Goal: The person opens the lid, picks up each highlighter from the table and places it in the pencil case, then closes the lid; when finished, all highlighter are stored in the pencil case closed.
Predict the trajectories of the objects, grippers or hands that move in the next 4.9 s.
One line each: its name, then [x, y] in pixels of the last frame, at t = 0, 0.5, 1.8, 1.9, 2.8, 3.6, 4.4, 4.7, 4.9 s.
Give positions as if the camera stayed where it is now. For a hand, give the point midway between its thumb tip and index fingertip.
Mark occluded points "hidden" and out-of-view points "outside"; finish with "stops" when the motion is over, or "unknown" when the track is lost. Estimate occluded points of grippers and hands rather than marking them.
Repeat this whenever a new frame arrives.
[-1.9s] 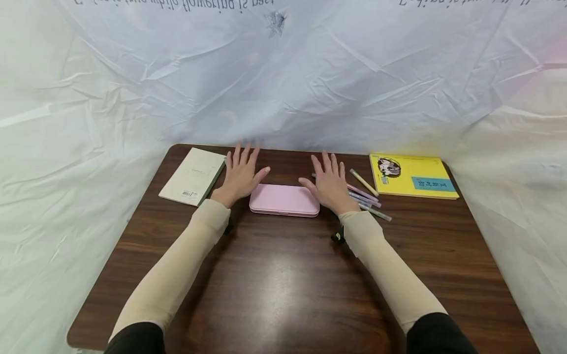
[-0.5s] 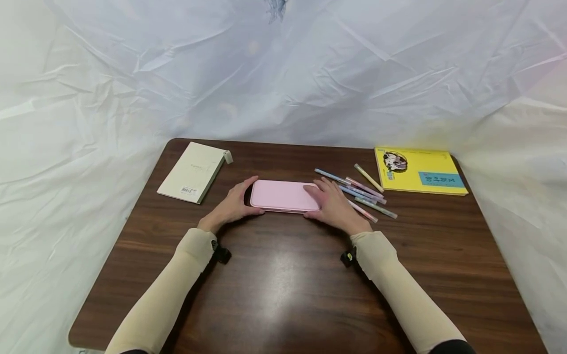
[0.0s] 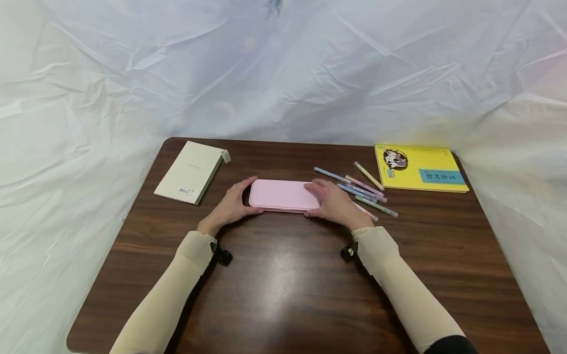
right hand: [307, 201] [308, 199] [312, 176] [312, 170] [315, 177] [317, 198] [329, 199] [349, 209] [359, 218]

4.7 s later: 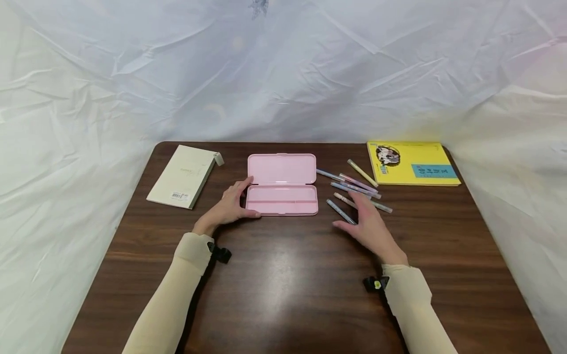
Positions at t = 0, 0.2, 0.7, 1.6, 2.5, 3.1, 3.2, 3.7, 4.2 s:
blue highlighter: [341, 211] [341, 211] [341, 211] [343, 210] [343, 207] [315, 196] [310, 194] [295, 193] [277, 196]
right hand: [344, 207] [354, 216] [358, 226] [361, 224] [362, 221] [336, 205] [331, 204] [315, 200] [296, 200]

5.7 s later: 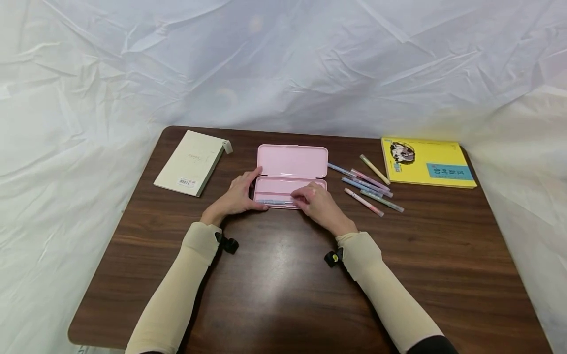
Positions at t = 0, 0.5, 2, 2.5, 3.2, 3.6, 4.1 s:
right hand: [294, 200] [300, 195] [383, 213] [384, 210] [384, 209] [384, 210] [381, 205]

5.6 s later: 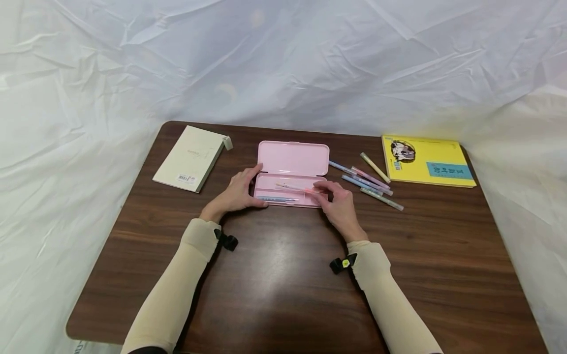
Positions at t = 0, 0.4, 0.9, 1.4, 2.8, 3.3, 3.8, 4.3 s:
peach-pink highlighter: [295, 188] [285, 193] [277, 193] stops
right hand: [315, 191] [303, 192] [292, 193] [292, 193] [315, 189] [373, 191] [409, 200] [406, 202]

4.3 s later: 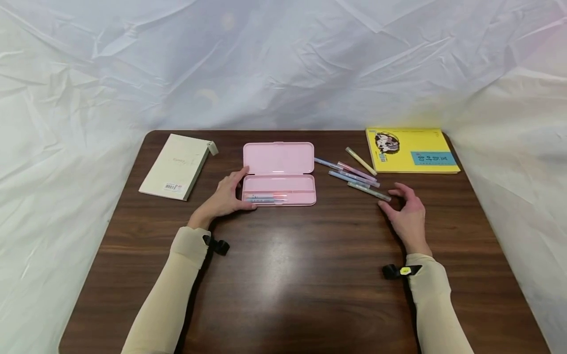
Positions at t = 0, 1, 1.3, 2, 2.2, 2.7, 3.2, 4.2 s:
green highlighter: [369, 192] [367, 193] [365, 192] [323, 181] [308, 180] [285, 182] [270, 189] [265, 197]
right hand: [392, 194] [385, 196] [382, 195] [339, 183] [325, 182] [302, 182] [287, 188] [282, 194]

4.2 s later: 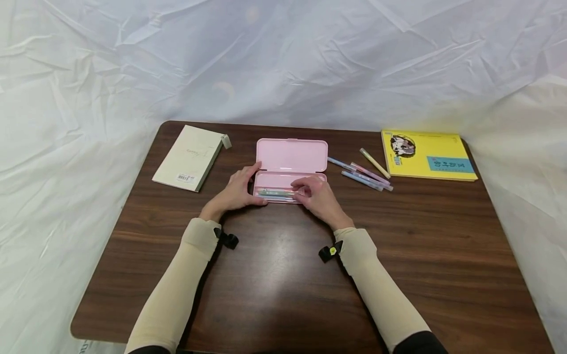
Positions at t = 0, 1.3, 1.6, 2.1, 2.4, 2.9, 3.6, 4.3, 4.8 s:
blue highlighter: [361, 181] [361, 181] [361, 181] [361, 181] [366, 180] [364, 181] [362, 176] [314, 175] [288, 180]
right hand: [294, 191] [387, 183] [391, 183] [387, 185] [384, 186] [381, 187] [380, 182] [332, 177] [304, 178]

